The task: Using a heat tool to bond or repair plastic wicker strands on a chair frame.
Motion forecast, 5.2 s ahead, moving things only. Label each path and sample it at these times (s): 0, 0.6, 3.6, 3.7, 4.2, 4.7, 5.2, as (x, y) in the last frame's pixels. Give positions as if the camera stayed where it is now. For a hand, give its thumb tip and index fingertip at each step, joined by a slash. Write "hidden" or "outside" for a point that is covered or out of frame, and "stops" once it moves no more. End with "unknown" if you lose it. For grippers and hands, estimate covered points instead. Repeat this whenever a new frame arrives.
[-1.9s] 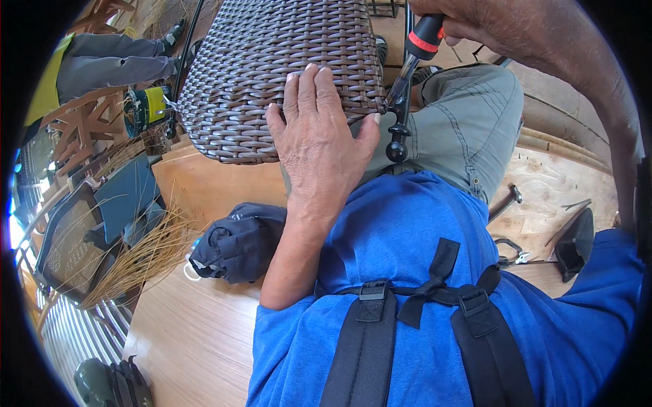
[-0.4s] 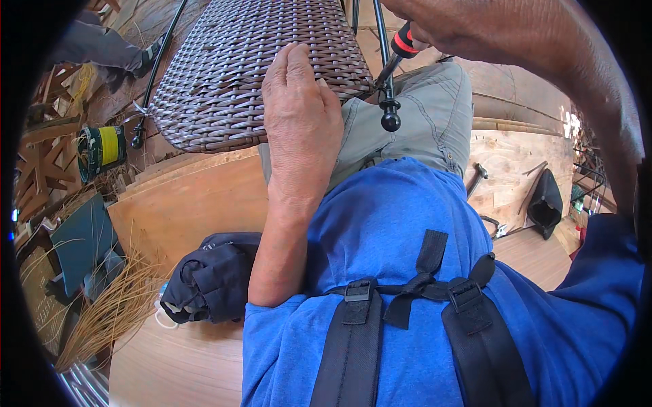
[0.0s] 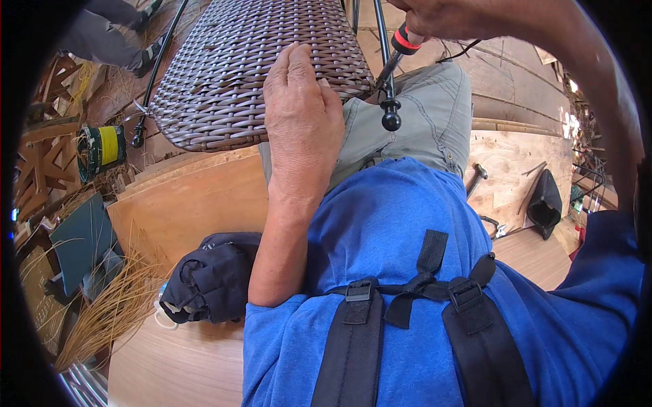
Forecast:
brown wicker chair with black metal frame: (260, 61) (264, 57) (297, 32) (290, 35) (276, 32) (265, 38) (263, 38)
red and black soldering iron: (393, 40) (388, 28) hidden (480, 28) (446, 60) (443, 56) (442, 3)
left hand: (317, 85)/(307, 48) (312, 88)/(299, 54) (355, 98)/(322, 57) (351, 99)/(321, 58) (282, 90)/(255, 77) (348, 104)/(290, 83) (385, 138)/(359, 164)

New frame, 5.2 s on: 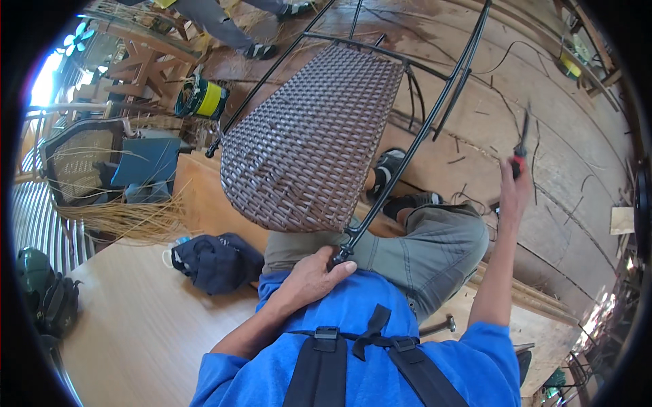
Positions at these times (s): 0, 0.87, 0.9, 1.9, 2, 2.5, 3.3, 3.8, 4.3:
brown wicker chair with black metal frame: (321, 132) (307, 136) (309, 134) (302, 160) (289, 166) (282, 169) (285, 175) (284, 178) (280, 182)
red and black soldering iron: (520, 153) (474, 109) (474, 112) (488, 110) (493, 110) (408, 193) (352, 225) (347, 224) (372, 202)
left hand: (354, 264)/(334, 265) (290, 267)/(279, 266) (289, 266)/(277, 266) (278, 233)/(263, 204) (296, 251)/(271, 214) (268, 229)/(243, 210) (265, 223)/(241, 206) (266, 225)/(241, 207) (299, 246)/(265, 209)
right hand: (505, 160)/(510, 161) (453, 115)/(459, 118) (452, 118)/(458, 121) (473, 125)/(482, 128) (481, 130)/(492, 128) (431, 196)/(418, 176) (375, 222)/(367, 210) (369, 219)/(364, 209) (396, 201)/(386, 186)

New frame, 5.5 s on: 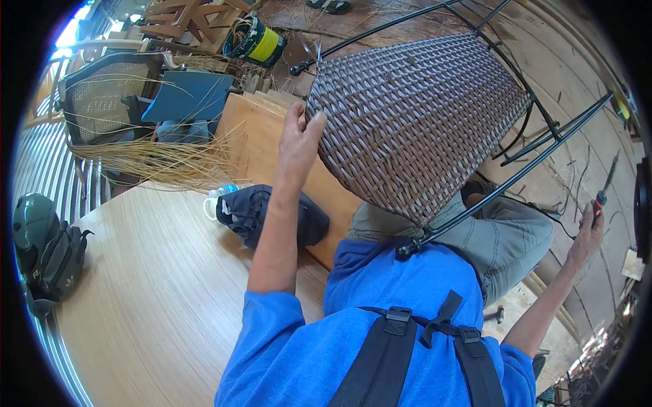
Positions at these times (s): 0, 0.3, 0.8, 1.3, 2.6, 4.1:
brown wicker chair with black metal frame: (418, 117) (422, 116) (454, 136) (506, 182) (508, 198) (526, 207)
red and black soldering iron: (601, 198) (598, 222) (570, 239) (588, 271) (548, 329) (568, 324)
left hand: (321, 115)/(304, 104) (333, 89)/(329, 92) (349, 108)/(358, 110) (421, 196)/(421, 209) (384, 157)/(390, 161) (422, 215)/(430, 211)
right hand: (588, 206)/(588, 202) (580, 217)/(582, 218) (551, 233)/(551, 234) (576, 263)/(577, 263) (539, 330)/(535, 335) (554, 312)/(553, 317)

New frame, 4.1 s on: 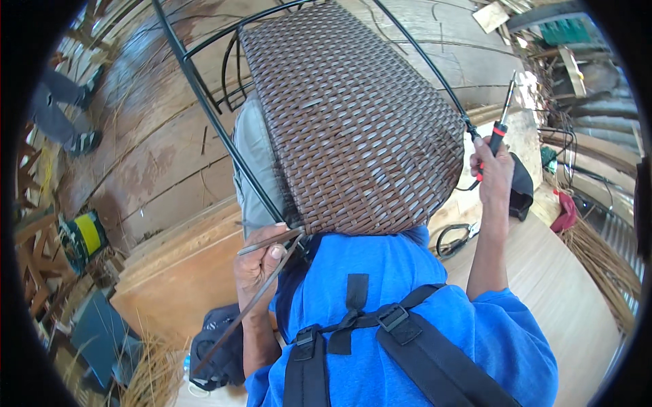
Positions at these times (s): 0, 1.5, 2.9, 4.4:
red and black soldering iron: (500, 129) (485, 140) (464, 116) (449, 120)
left hand: (279, 245)/(281, 231) (292, 224)/(306, 218) (252, 225)/(261, 249) (249, 231)/(268, 238)
right hand: (478, 138)/(482, 141) (463, 153)/(467, 158) (443, 148)/(465, 142) (435, 141)/(456, 128)

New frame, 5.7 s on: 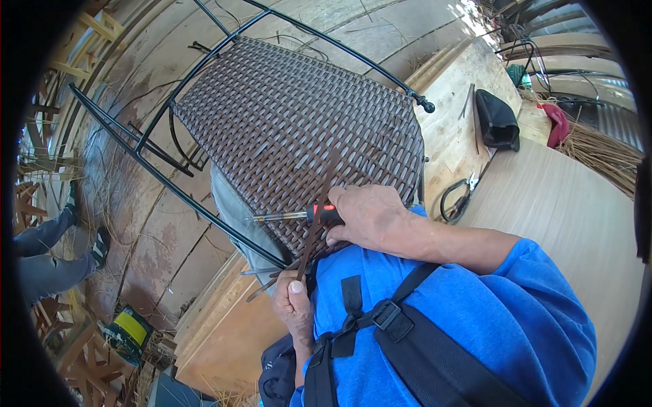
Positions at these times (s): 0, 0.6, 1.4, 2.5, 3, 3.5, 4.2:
brown wicker chair with black metal frame: (290, 132) (291, 134) (293, 138) (165, 213) (166, 227) (183, 287) (216, 180)
red and black soldering iron: (311, 214) (314, 214) (404, 65) (388, 62) outside (50, 193) hidden
left hand: (297, 281)/(304, 282) (279, 284)/(295, 291) (319, 271)/(315, 271) (92, 317)/(99, 312) (141, 329)/(121, 328) (207, 281)/(158, 242) (304, 152)/(226, 106)
right hand: (334, 240)/(345, 207) (333, 242)/(347, 207) (399, 81)/(405, 81) (377, 84)/(383, 86) (182, 80)/(185, 71) (98, 293)/(73, 252) unknown

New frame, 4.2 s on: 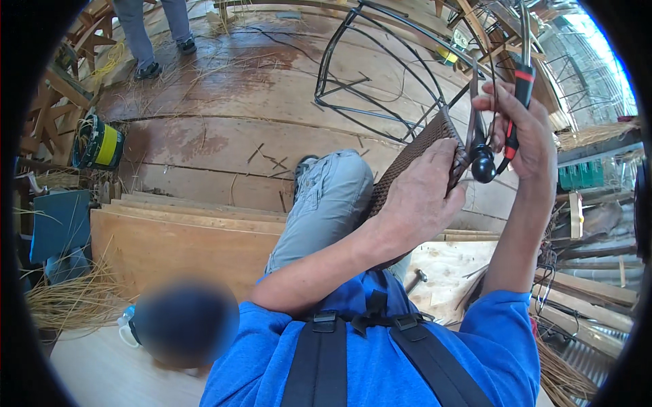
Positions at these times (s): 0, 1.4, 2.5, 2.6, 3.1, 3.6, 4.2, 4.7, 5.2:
brown wicker chair with black metal frame: (413, 153) (340, 151) (313, 161) (308, 163) (292, 170) (288, 170) (281, 151) (345, 155) (352, 151)
red and black soldering iron: (524, 75) (400, 176) (392, 190) (389, 196) (393, 208) (394, 209) (441, 205) stops
left hand: (457, 183)/(452, 142) (263, 140)/(269, 135) (259, 177)/(251, 154) (253, 179)/(243, 153) (229, 191)/(220, 173) (215, 196)/(219, 192) (204, 183)/(202, 202) (342, 214)/(350, 190) (348, 207)/(352, 188)
right hand: (500, 84)/(488, 88) (407, 190)/(411, 171) (399, 205)/(400, 199) (396, 209)/(398, 204) (398, 221)/(399, 213) (396, 222)/(399, 212) (444, 217)/(449, 204) (450, 221)/(451, 212) (453, 218)/(452, 209)

